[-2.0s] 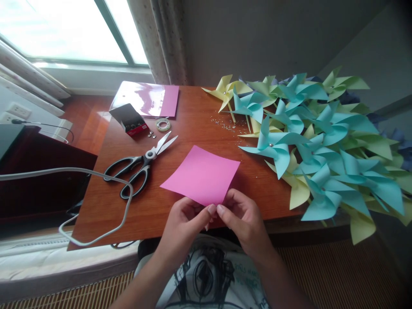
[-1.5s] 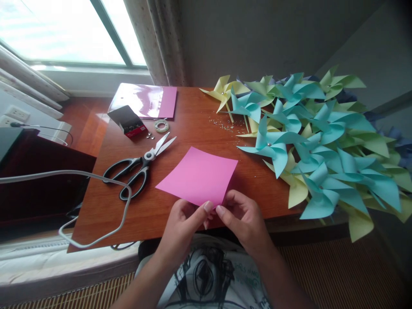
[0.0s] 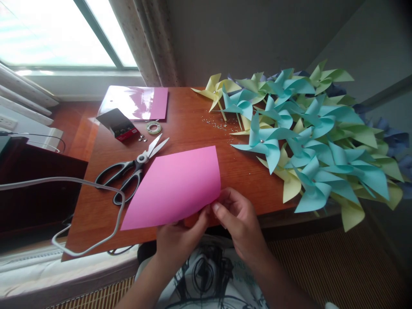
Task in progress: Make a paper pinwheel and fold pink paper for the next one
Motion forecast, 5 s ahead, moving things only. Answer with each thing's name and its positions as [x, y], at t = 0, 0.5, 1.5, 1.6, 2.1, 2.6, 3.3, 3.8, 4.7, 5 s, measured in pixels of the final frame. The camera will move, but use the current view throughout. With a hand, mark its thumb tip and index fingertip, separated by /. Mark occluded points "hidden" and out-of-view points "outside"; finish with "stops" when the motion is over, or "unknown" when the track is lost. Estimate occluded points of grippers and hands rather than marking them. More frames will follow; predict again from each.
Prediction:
pink square paper sheet: [177, 185] [182, 185] [189, 180] [186, 180] [195, 206] [198, 202] [194, 203] [194, 203] [190, 205] [190, 205]
left hand: [207, 210]/[203, 212] [213, 207]/[209, 217] [209, 208]/[209, 207] [208, 208]/[207, 209] [213, 245]/[210, 253] [213, 242]/[210, 248] [209, 241]/[208, 250] [207, 240]/[208, 250] [208, 243]/[206, 254] [208, 244]/[207, 250]
right hand: [213, 204]/[214, 206] [212, 206]/[214, 208] [211, 203]/[212, 207] [209, 202]/[210, 206] [207, 247]/[206, 248] [210, 241]/[210, 248] [211, 249]/[207, 254] [212, 247]/[206, 253] [208, 252]/[208, 257] [203, 243]/[204, 250]

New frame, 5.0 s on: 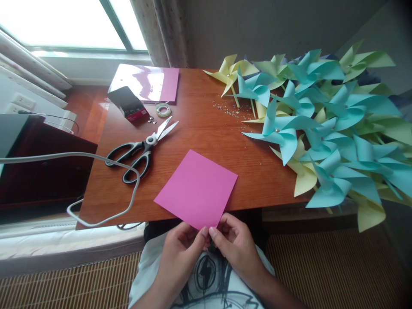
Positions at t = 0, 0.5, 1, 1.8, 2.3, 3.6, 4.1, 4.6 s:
pink square paper sheet: [197, 189] [198, 189] [203, 182] [201, 172] [205, 165] [205, 160] [213, 159] [205, 160]
left hand: [213, 227]/[211, 233] [212, 228]/[211, 237] [213, 219]/[214, 226] [213, 200]/[213, 208] [212, 192]/[216, 201] [213, 187]/[213, 193] [218, 184]/[217, 191] [215, 189]/[214, 192]
right hand: [208, 226]/[209, 233] [210, 227]/[211, 233] [215, 218]/[212, 219] [218, 200]/[218, 202] [219, 190]/[220, 199] [218, 184]/[216, 189] stops

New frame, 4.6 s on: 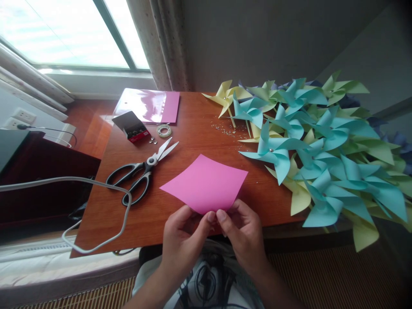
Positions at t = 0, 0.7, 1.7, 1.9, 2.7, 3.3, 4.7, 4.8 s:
pink square paper sheet: [205, 184] [205, 187] [210, 186] [209, 187] [214, 185] [215, 184] [206, 183] [207, 180]

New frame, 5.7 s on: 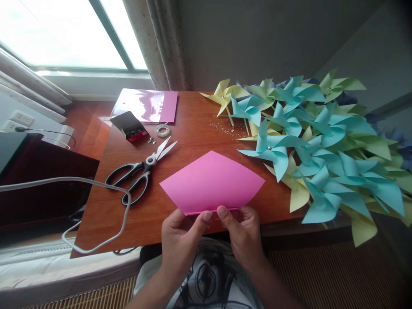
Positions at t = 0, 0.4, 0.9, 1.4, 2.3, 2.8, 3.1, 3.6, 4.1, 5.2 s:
pink square paper sheet: [212, 183] [209, 180] [211, 178] [217, 179] [205, 176] [205, 176] [206, 176] [209, 188] [206, 177] [207, 176]
left hand: [210, 212]/[208, 209] [208, 212]/[206, 209] [206, 211]/[205, 212] [208, 211]/[205, 210] [204, 210]/[202, 208] [204, 209]/[201, 209] [209, 212]/[203, 209] [208, 208]/[201, 205] stops
right hand: [217, 208]/[214, 209] [217, 207]/[215, 210] [215, 209]/[214, 210] [216, 207]/[215, 203] [216, 206]/[214, 207] [213, 208]/[214, 206] [215, 205]/[217, 207] [213, 204]/[213, 205] [218, 202]/[219, 200] [217, 201]/[217, 202]

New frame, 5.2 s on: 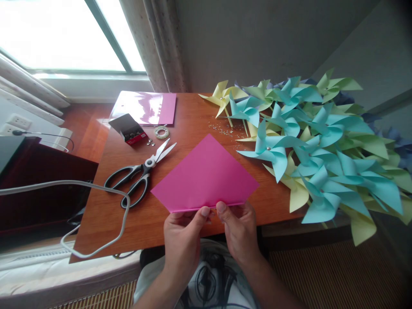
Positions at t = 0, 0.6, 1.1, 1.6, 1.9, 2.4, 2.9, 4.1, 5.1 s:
left hand: [210, 208]/[202, 206] [203, 203]/[196, 202] [207, 202]/[200, 200] [191, 200]/[184, 198] [186, 200]/[179, 197] [201, 200]/[191, 196] [200, 198]/[190, 195] [198, 194]/[187, 192] [205, 199]/[193, 197]
right hand: [217, 203]/[217, 203] [226, 202]/[229, 195] [219, 201]/[221, 199] [227, 196]/[230, 197] [225, 194]/[229, 196] [226, 194]/[229, 196] [226, 194]/[227, 194] [218, 198]/[224, 195] [218, 197]/[223, 193]

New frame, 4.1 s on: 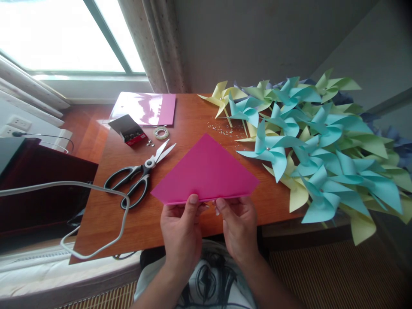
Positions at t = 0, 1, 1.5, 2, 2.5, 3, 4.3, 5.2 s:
pink square paper sheet: [205, 175] [204, 176] [205, 179] [207, 179] [206, 180] [208, 185] [206, 184] [201, 178]
left hand: [197, 194]/[186, 193] [204, 199]/[192, 198] [202, 199]/[191, 196] [206, 202]/[195, 197] [203, 198]/[192, 198] [202, 199]/[192, 196] [206, 198]/[196, 197] [200, 191]/[191, 189]

